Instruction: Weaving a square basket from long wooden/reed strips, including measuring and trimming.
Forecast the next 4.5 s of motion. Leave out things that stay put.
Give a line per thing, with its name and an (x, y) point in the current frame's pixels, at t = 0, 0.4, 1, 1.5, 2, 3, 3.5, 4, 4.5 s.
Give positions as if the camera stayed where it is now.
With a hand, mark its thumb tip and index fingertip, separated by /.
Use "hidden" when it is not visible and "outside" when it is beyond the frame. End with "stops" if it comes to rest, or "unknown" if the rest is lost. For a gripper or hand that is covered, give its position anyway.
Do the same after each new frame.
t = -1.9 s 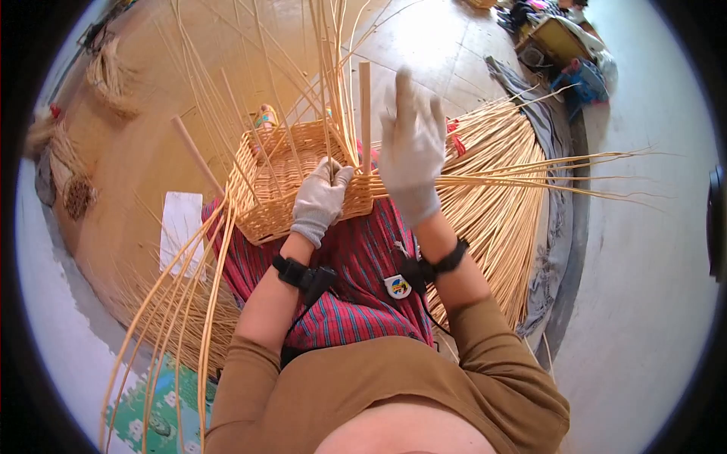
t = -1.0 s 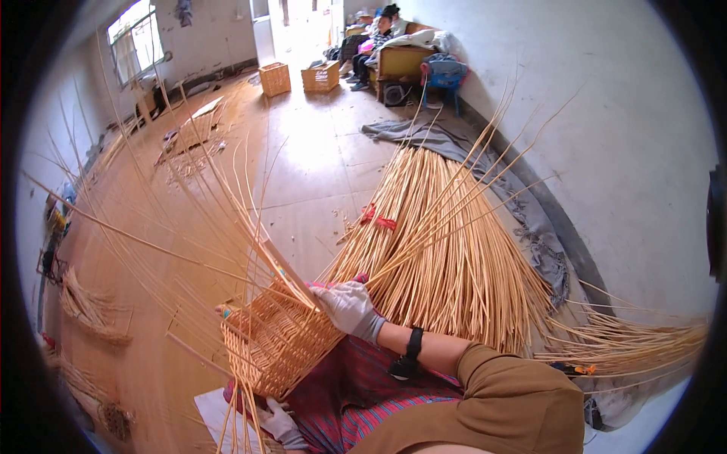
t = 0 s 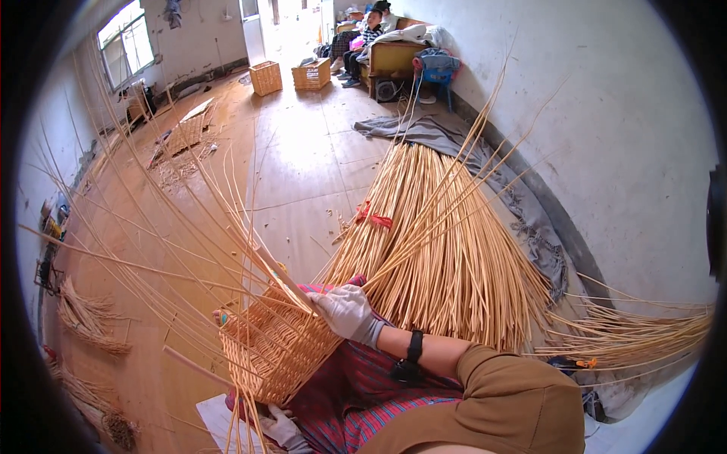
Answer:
right hand: (318, 306)/(313, 296) (319, 306)/(313, 296) (318, 305)/(314, 296) (317, 304)/(311, 292) (262, 393)/(238, 369) (228, 359)/(251, 325) (230, 360)/(252, 321) (233, 359)/(243, 318) (219, 365)/(215, 365)

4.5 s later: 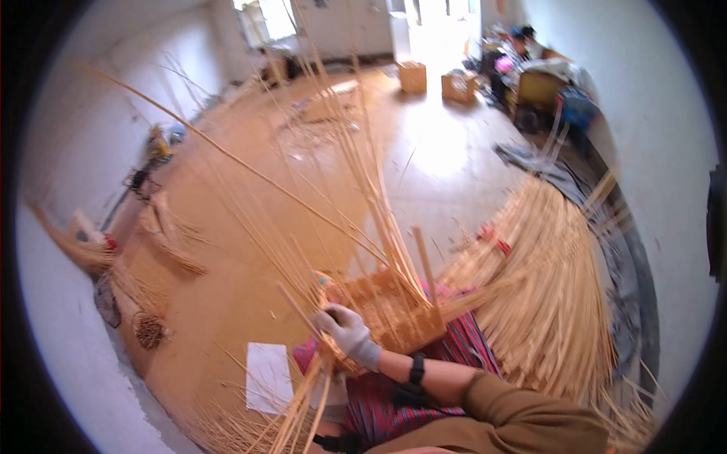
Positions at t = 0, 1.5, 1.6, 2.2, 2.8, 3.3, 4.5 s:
left hand: (341, 372)/(324, 354) (362, 337)/(356, 339) (363, 335)/(356, 337) (396, 317)/(396, 326) (334, 379)/(326, 372) (325, 394)/(323, 384) (324, 399)/(329, 387)
right hand: (318, 318)/(313, 316) (428, 314)/(424, 310) (428, 315)/(424, 312) (396, 274)/(392, 250) (403, 310)/(404, 304) outside (411, 301)/(401, 317)

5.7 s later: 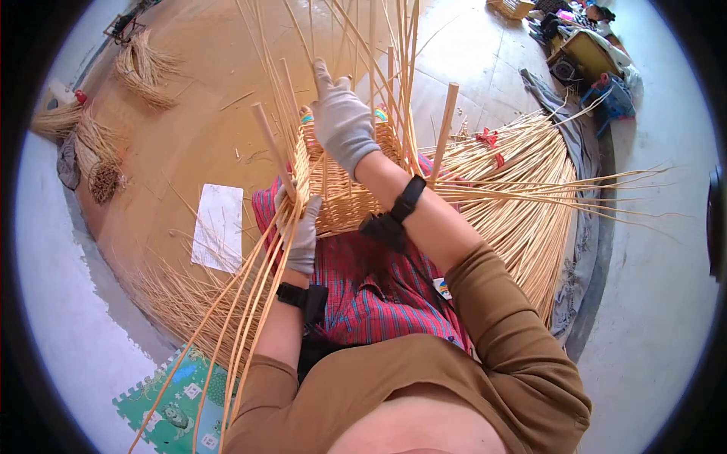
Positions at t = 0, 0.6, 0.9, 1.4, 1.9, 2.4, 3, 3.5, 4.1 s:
partly woven square wicker basket: (346, 182) (355, 176) (345, 172) (368, 179) (351, 179) (361, 178) (349, 174) (363, 174) (357, 174)
left hand: (318, 200)/(293, 183) (357, 199)/(348, 183) (360, 180)/(360, 188) (357, 179)/(354, 175) (394, 175)/(390, 185) (411, 194)/(399, 165) (413, 199)/(401, 166) (364, 164)/(367, 168) (386, 215)/(387, 201)
right hand: (309, 111)/(313, 68) (420, 179)/(420, 167) (371, 127)/(374, 84) (433, 175)/(432, 170) (420, 97)/(444, 59) (483, 139)/(488, 126) (371, 219)/(371, 180) (400, 186)/(417, 168) (410, 165)/(421, 160)

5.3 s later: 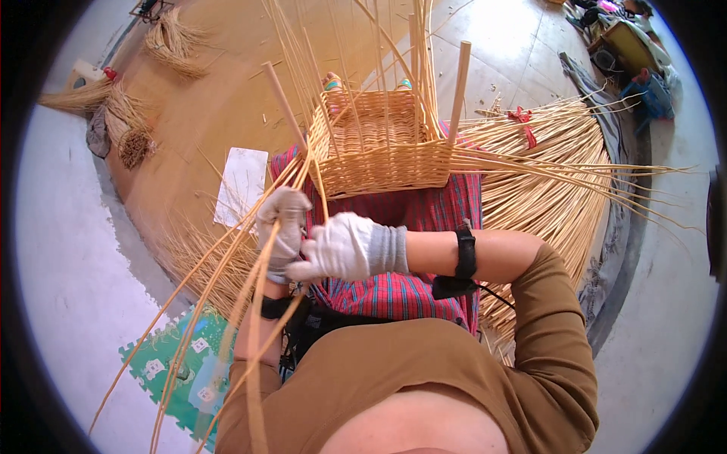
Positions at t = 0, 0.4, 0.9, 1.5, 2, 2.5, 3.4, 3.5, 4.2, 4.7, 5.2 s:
left hand: (305, 200)/(306, 200) (337, 200)/(332, 178) (355, 149)/(360, 141) (346, 139)/(353, 140) (350, 145)/(358, 143) (363, 139)/(363, 154) (402, 132)/(392, 132) (407, 132)/(393, 134) (375, 157)/(365, 135) (283, 209)/(287, 195) (286, 145)/(295, 132)
right hand: (321, 268)/(315, 271) (417, 127)/(426, 120) (375, 97)/(382, 67) (314, 44)/(333, 24) (329, 74)/(350, 48) (424, 125)/(410, 129) (465, 88)/(476, 63) (492, 110)/(504, 91) (501, 156)/(504, 176) (294, 279)/(274, 257) (425, 105)/(397, 136)

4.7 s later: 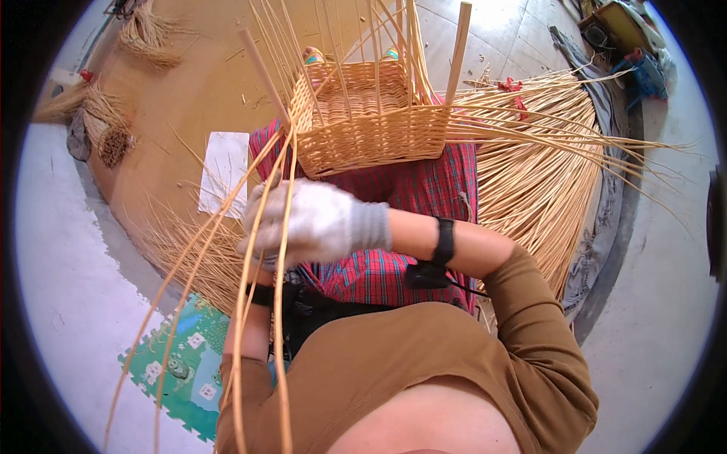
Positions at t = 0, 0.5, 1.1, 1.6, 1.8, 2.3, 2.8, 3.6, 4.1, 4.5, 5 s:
left hand: (267, 192)/(271, 176) (266, 122)/(276, 108) (315, 120)/(301, 126) (308, 118)/(292, 105) (316, 121)/(293, 110) (321, 147)/(312, 131) (360, 112)/(358, 119) (363, 111)/(358, 114) (370, 117)/(347, 89) (401, 130)/(423, 100) (305, 165)/(286, 132)
right hand: (284, 268)/(260, 245) (419, 70)/(388, 104) (287, 55)/(278, 31) (294, 129)/(324, 71) (327, 79)/(353, 35) (430, 117)/(427, 115) (441, 84)/(450, 60) (383, 131)/(400, 87) (474, 126)/(479, 120) (455, 63)/(464, 30) (294, 72)/(346, 48)

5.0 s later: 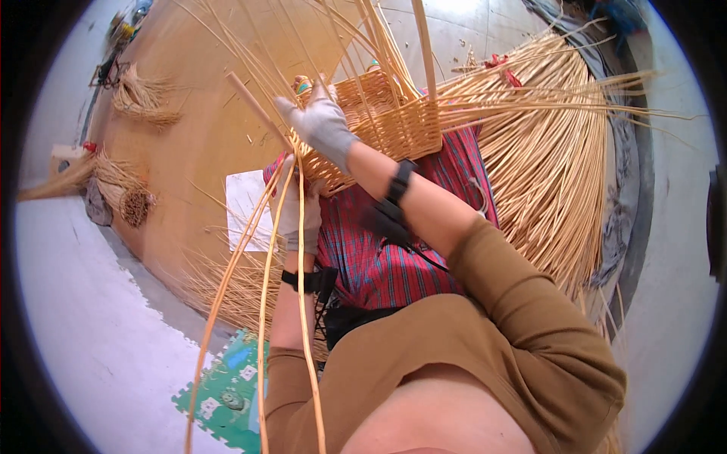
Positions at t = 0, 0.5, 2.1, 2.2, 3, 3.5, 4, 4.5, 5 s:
partly woven square wicker basket: (366, 127) (362, 127) (357, 126) (358, 126) (354, 128) (358, 128) (350, 130) (356, 129) (358, 128)
left hand: (315, 187)/(290, 161) (319, 187)/(289, 169) (340, 137)/(324, 124) (344, 134)/(328, 122) (382, 127)/(368, 117) (295, 208)/(293, 196) (262, 158)/(275, 141) (330, 155)/(300, 152) (317, 153)/(297, 150)
right hand: (281, 106)/(322, 71) (242, 93)/(254, 88) (422, 119)/(422, 108) (423, 118)/(422, 108) (492, 100)/(480, 104) (308, 298)/(292, 282) (367, 100)/(364, 118) (374, 129)/(370, 118) (345, 98)/(339, 59)

